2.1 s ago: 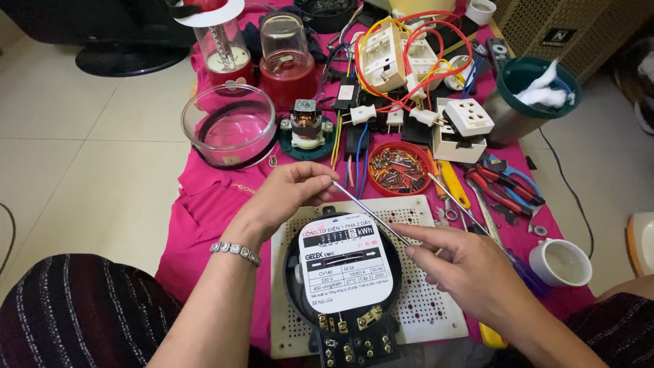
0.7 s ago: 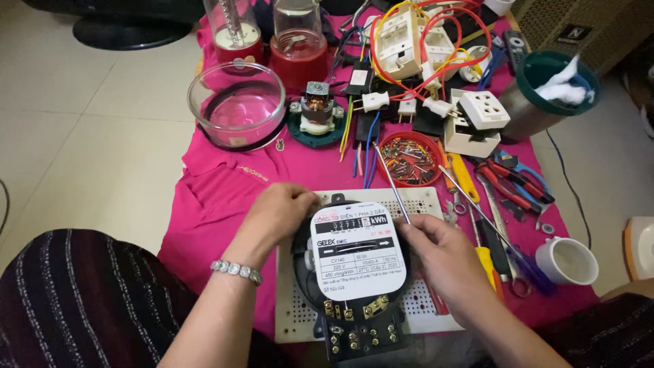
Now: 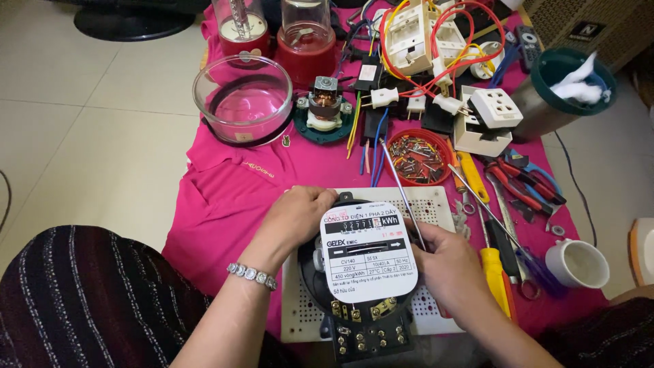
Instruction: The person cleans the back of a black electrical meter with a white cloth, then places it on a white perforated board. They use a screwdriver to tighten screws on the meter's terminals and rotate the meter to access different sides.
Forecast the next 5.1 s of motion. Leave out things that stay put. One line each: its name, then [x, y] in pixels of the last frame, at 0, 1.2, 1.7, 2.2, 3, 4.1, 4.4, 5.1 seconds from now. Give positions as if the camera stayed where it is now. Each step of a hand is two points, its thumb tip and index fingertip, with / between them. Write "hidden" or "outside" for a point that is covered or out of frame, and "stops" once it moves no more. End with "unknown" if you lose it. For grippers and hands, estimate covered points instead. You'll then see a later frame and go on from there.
black electrical meter with white faceplate: [362, 263] [368, 270] [373, 279] [374, 279] [373, 282] [377, 264] [377, 266] [376, 270]
long red-handled screwdriver: [415, 225] [433, 215] [438, 215] [442, 212] [439, 217] [447, 206] stops
left hand: [332, 193]/[326, 209] [335, 204]/[336, 190] [345, 198]/[335, 184] [334, 179]/[338, 182] [343, 197]/[345, 204] [331, 191]/[345, 192] [330, 187]/[347, 201] [339, 199]/[353, 209]
right hand: [400, 248]/[401, 225] [409, 244]/[407, 223] [410, 245]/[406, 225] [410, 247]/[406, 223] [411, 249]/[404, 228] [413, 234]/[415, 213] [409, 231]/[409, 215] [414, 237]/[411, 216]

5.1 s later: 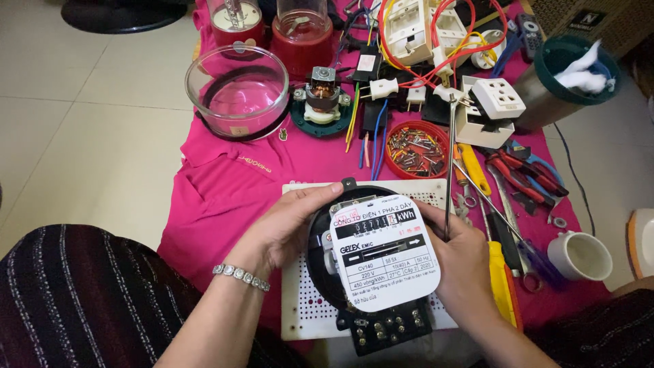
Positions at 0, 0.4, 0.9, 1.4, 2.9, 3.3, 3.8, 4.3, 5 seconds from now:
long red-handled screwdriver: [450, 196] [449, 194] [449, 197] [446, 197] [443, 220] [463, 234] [482, 221] [477, 209] [474, 189]
right hand: [413, 229]/[411, 207] [413, 228]/[412, 208] [413, 229]/[409, 205] [412, 225]/[406, 205] [439, 244]/[426, 213] [471, 277]/[449, 227] [513, 242]/[483, 216] [508, 217]/[481, 213] [504, 194]/[481, 194]

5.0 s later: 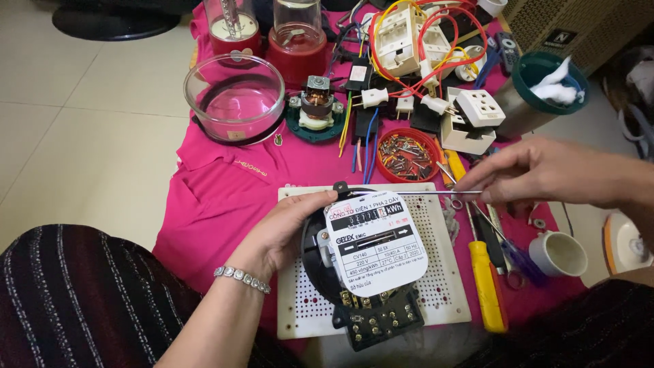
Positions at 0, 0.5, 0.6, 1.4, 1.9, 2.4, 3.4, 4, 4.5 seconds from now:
long red-handled screwdriver: [460, 192] [444, 190] [440, 189] [423, 185] [426, 183] [413, 181] [420, 182] [414, 174] [424, 162]
right hand: [487, 196]/[466, 197] [490, 205]/[467, 199] [492, 202]/[457, 198] [474, 189]/[440, 191] [479, 184]/[444, 189] [462, 180]/[436, 183] [464, 185]/[440, 188] [454, 173]/[424, 172] [459, 159]/[443, 155]

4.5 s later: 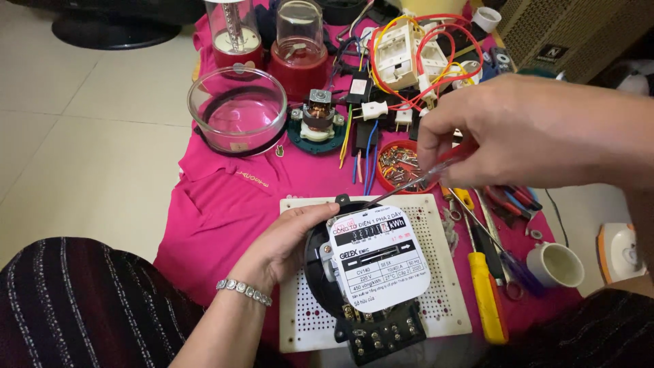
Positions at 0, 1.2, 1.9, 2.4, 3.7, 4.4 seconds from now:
long red-handled screwdriver: [424, 177] [397, 146] [404, 148] [396, 149] [385, 162] [375, 162]
left hand: [332, 211]/[346, 216] [332, 212]/[348, 210] [333, 212]/[347, 207] [330, 206]/[339, 200] stops
right hand: [458, 175]/[442, 171] [392, 161]/[378, 104] [402, 154]/[400, 126] [385, 163]/[383, 145] [381, 187]/[368, 166] [362, 186]/[360, 172]

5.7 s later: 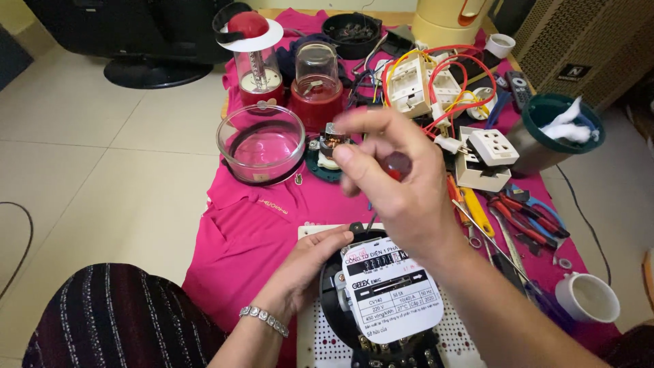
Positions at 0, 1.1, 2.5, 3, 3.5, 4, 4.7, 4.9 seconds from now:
long red-handled screwdriver: [388, 184] [413, 201] [575, 217] [611, 222] [609, 228] [608, 227] [521, 208] [473, 198]
left hand: [348, 239]/[361, 232] [347, 235]/[359, 236] [359, 229]/[359, 240] [344, 230]/[345, 245] [345, 227]/[340, 238] [346, 227]/[342, 241] [345, 228]/[335, 238] [331, 214]/[330, 211]
right hand: [345, 159]/[338, 133] [441, 111]/[426, 83] [646, 173]/[619, 177] outside outside/[646, 175] outside/[649, 173] [642, 164]/[603, 174] [577, 151]/[544, 162]

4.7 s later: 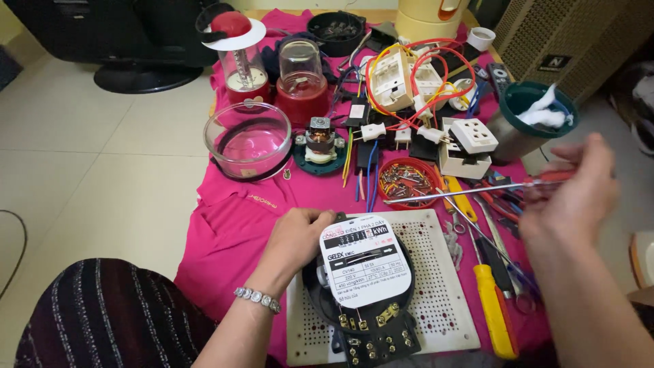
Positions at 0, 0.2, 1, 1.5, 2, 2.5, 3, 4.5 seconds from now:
long red-handled screwdriver: [496, 188] [451, 181] [418, 181] [415, 182] [414, 185] [417, 183] [408, 165] [402, 169]
left hand: [331, 216]/[323, 227] [317, 203]/[316, 201] [318, 200]/[331, 197] [316, 201]/[319, 198] [317, 200]/[320, 197] [323, 197]/[326, 197] [306, 190]/[309, 193] [312, 186]/[312, 195]
right hand: [601, 139]/[568, 151] [542, 130]/[514, 143] [498, 132]/[473, 143] [494, 133]/[471, 143] [495, 139]/[470, 152] [497, 140]/[470, 151] [461, 109]/[444, 115] [426, 154]/[422, 158]

